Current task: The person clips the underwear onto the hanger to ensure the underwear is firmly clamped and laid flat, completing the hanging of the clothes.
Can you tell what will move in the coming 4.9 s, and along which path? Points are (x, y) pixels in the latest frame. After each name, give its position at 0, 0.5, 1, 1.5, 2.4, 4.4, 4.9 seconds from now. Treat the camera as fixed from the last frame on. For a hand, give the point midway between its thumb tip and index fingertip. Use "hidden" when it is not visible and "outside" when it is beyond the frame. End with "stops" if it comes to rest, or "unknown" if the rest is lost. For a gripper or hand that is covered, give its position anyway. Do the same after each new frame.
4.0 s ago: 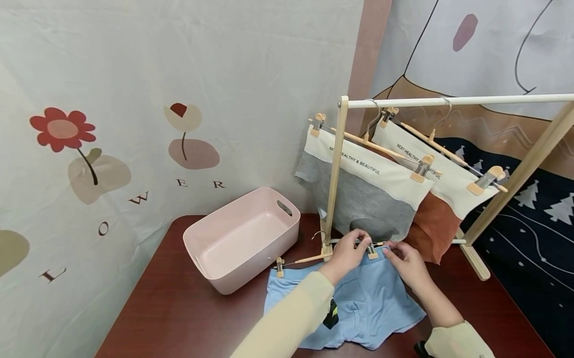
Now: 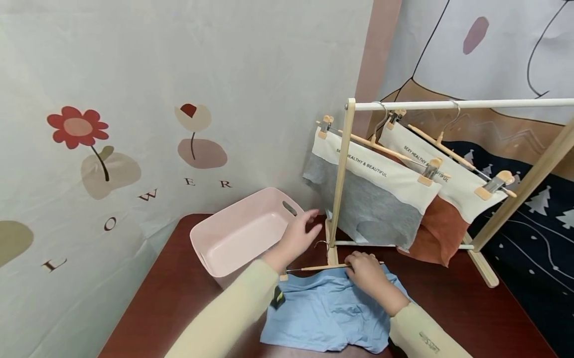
light blue underwear: (330, 311) (330, 311) (331, 312) (330, 312) (369, 297) hidden hidden
wooden clip hanger: (330, 266) (331, 266) (330, 268) (332, 270) (385, 259) hidden hidden
left hand: (312, 218) (333, 173) stops
right hand: (338, 268) (336, 268) (330, 270) (333, 271) (386, 263) unknown

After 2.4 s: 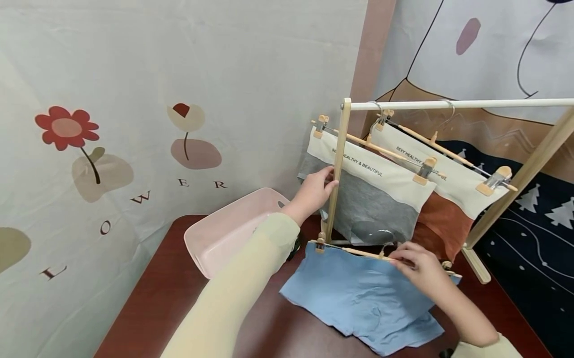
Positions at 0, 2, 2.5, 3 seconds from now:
light blue underwear: (366, 296) hidden hidden (511, 183)
wooden clip hanger: (381, 258) hidden hidden (521, 122)

